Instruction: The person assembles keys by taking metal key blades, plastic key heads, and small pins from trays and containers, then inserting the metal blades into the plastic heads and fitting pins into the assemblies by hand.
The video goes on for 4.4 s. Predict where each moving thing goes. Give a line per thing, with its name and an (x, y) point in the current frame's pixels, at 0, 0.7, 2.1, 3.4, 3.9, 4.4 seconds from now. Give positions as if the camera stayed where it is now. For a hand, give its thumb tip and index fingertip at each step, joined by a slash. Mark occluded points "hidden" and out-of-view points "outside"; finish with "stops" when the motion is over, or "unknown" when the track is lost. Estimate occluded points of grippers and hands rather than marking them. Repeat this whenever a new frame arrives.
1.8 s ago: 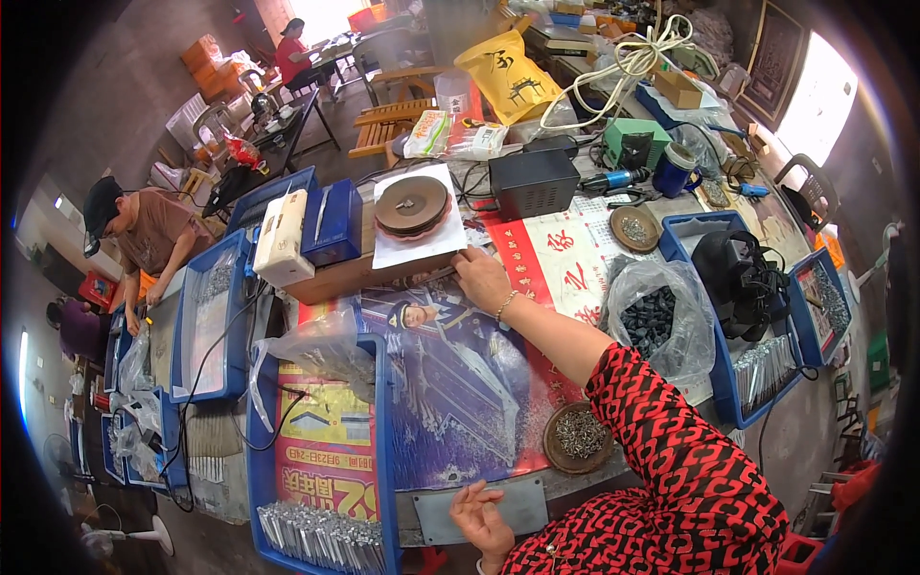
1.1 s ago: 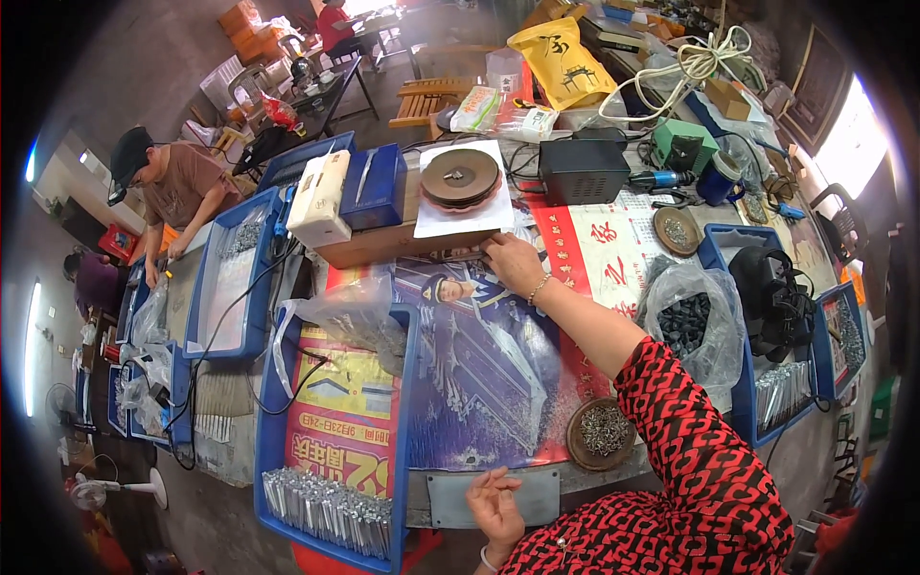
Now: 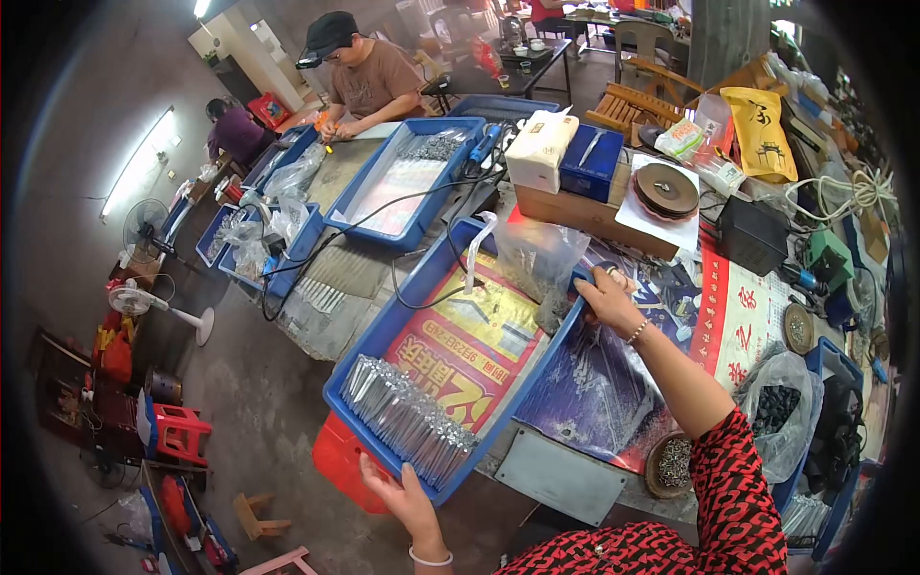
left hand: (407, 472)/(369, 457) (410, 472)/(372, 448) (389, 461)/(369, 444) (450, 488)/(455, 471) (436, 459)/(432, 442) (427, 444)/(419, 428)
right hand: (578, 283)/(587, 290) (565, 273)/(570, 275) (634, 260)/(633, 252) unknown

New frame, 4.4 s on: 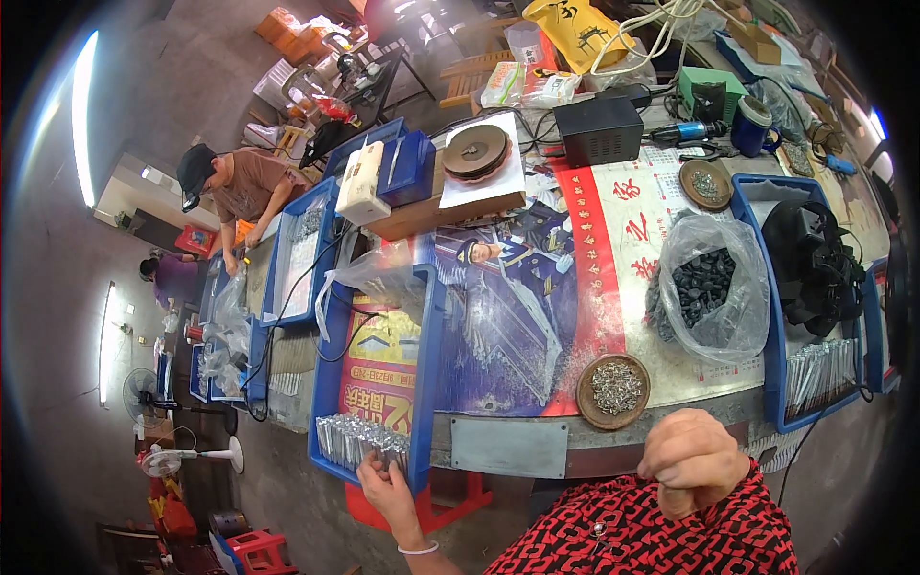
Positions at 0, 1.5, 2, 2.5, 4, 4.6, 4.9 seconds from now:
blue plastic tray with red and yellow paper liner and metal blades: (377, 377) (377, 377) (377, 377) (377, 377) (390, 383) (390, 361) (386, 361)
clear plastic bag with a few small metal parts: (382, 277) (382, 277) (382, 277) (382, 277) (408, 277) (409, 296) (409, 296)
silver metal blade: (379, 454) (543, 416) (522, 452) (357, 507) hidden hidden hidden
left hand: (392, 466)/(379, 456) (518, 425)/(509, 406) (492, 468)/(495, 457) (366, 500)/(359, 495) (362, 480)/(346, 477) stops
right hand: (657, 487)/(670, 478) (582, 425)/(579, 406) (564, 455)/(559, 450) (470, 348)/(470, 339) (436, 255)/(432, 250) (370, 248)/(381, 256) (369, 261)/(376, 265)

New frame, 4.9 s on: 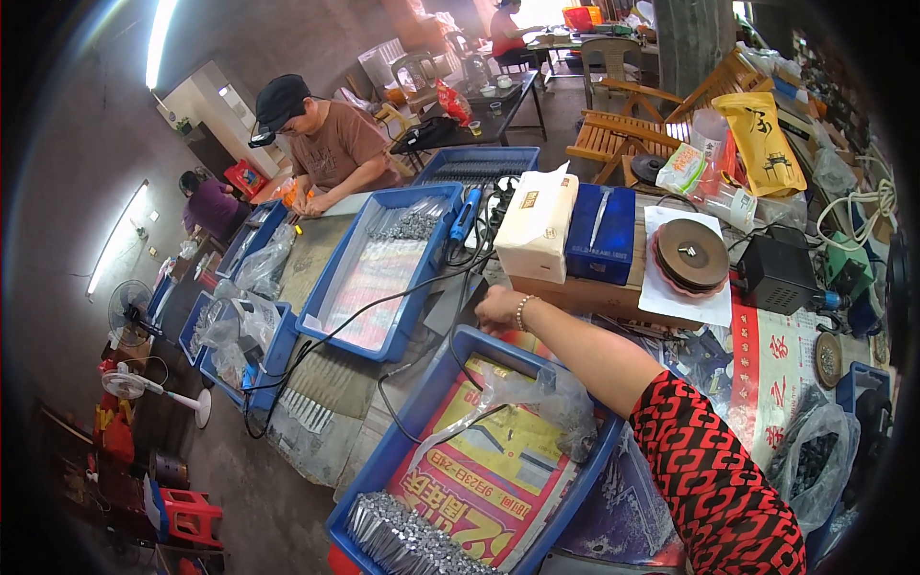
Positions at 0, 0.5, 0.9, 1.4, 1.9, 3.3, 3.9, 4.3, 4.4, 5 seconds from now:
left hand: outside/(370, 561) outside/(374, 564) outside/(377, 567) (396, 572)/(400, 554) (398, 567)/(401, 541) outside outside outside outside outside/(691, 572)
right hand: (474, 313)/(478, 319) (462, 324)/(471, 337) (513, 362)/(519, 355) (503, 330)/(512, 329) (619, 308)/(612, 308) (652, 359)/(644, 361) outside outside outside outside

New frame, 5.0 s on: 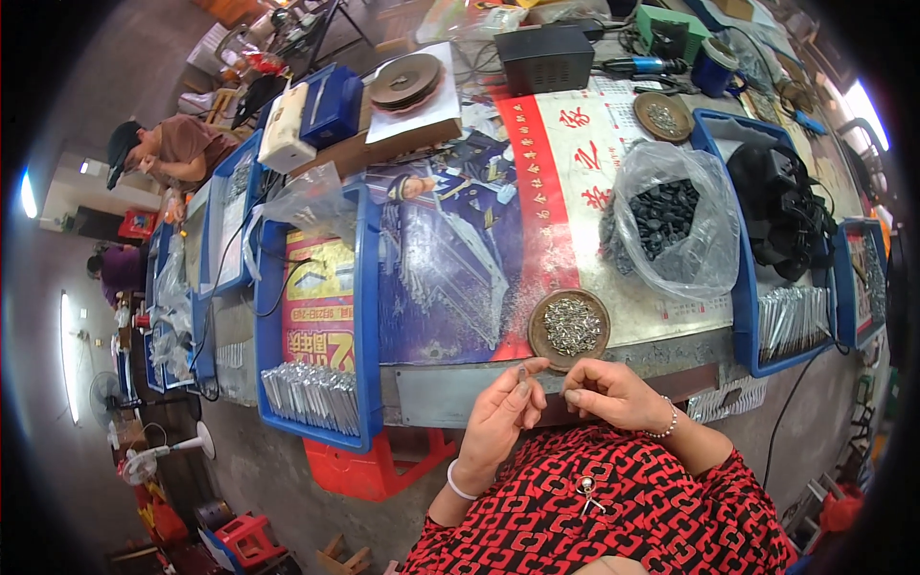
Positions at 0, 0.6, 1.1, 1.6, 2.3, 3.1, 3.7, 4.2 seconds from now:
silver metal blade: (523, 375) (505, 364) (532, 360) (572, 366) (579, 359) (570, 362) (556, 368) (581, 364)
silver metal blade: hidden hidden hidden hidden (789, 311) (638, 367) (575, 372) (593, 359)
left hand: (526, 385)/(541, 363) (504, 374)/(516, 356) (534, 370)/(541, 357) (573, 371)/(586, 360) (585, 364)/(599, 355) (568, 366)/(578, 357) (552, 374)/(554, 363) (574, 372)/(573, 369)
right hand: (572, 396)/(570, 395) (690, 324)/(686, 319) (792, 320)/(794, 305) (781, 319)/(784, 308) (788, 321)/(790, 304) (655, 343)/(652, 337) (574, 370)/(574, 367) (585, 369)/(587, 358)

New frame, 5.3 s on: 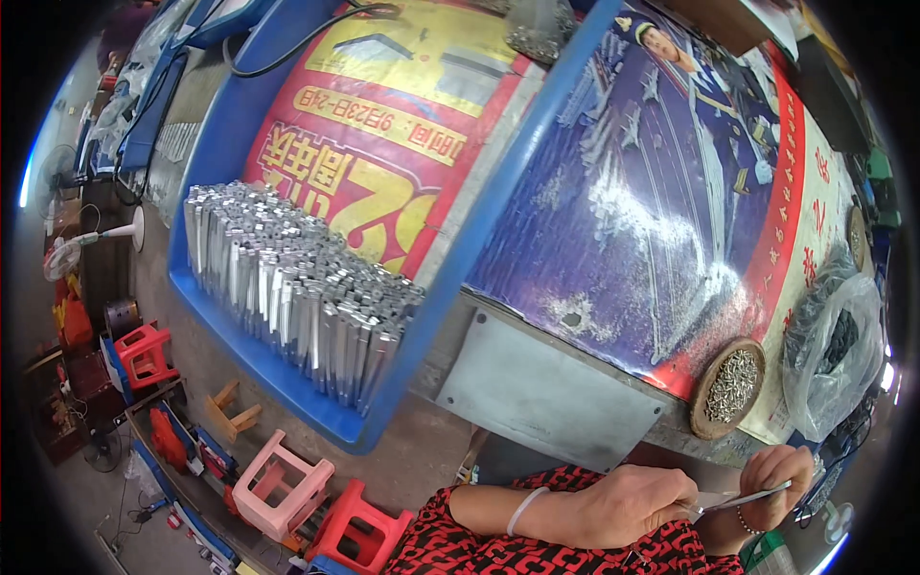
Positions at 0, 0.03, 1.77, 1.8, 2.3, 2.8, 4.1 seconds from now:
silver metal blade: (699, 510) (695, 506) (763, 497) (764, 497) (758, 478) (757, 461) (755, 473)
silver metal blade: (747, 497) (742, 497) (767, 497) (768, 496) (760, 479) (759, 463) (755, 475)
left hand: (680, 514)/(686, 500) (680, 511)/(685, 497) (751, 497)/(747, 491) (752, 497)/(748, 491) (774, 463)/(768, 453) (779, 444)/(771, 441) (768, 449)/(759, 473)
right hand: (779, 494)/(774, 478) (772, 494)/(767, 479) (766, 514)/(775, 501) (766, 515)/(776, 501) (793, 444)/(787, 449) (792, 416)/(787, 427) (811, 330)/(818, 327)

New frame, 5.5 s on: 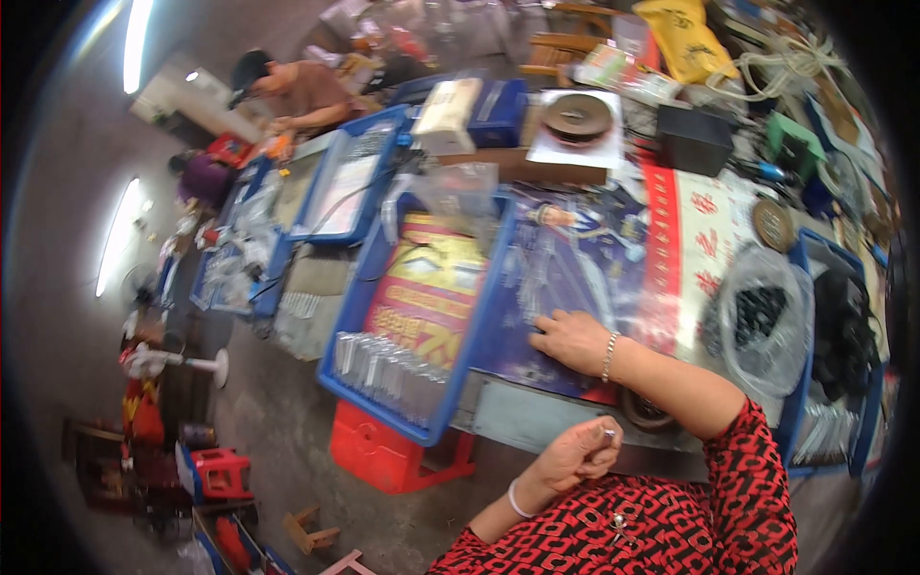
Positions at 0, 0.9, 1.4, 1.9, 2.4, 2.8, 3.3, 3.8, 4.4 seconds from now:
silver metal blade: (607, 434) (646, 427) (645, 443) (647, 433) (643, 426) (632, 418) (623, 422) (618, 422) (582, 417)
silver metal blade: (611, 434) (648, 427) (648, 443) (649, 434) (645, 427) (634, 418) (625, 423) (620, 423) (585, 418)
small black plastic key head: hidden (652, 410) (651, 433) (655, 420) (651, 413) (637, 406) (628, 410) (623, 409) (587, 404)
left hand: (601, 423)/(614, 444) (636, 412)/(653, 433) (637, 420)/(655, 443) (641, 409)/(658, 431) (636, 405)/(654, 422) (625, 396)/(644, 412) (617, 400)/(632, 419) (613, 400)/(628, 417) (575, 395)/(592, 411)
right hand: (555, 346)/(547, 339) (662, 388)/(664, 397) (655, 416)/(661, 424) (661, 395)/(663, 412) (654, 387)/(657, 405) (664, 374)/(665, 376) (656, 400)/(662, 389) (655, 369)/(660, 354) (590, 167)/(583, 177)

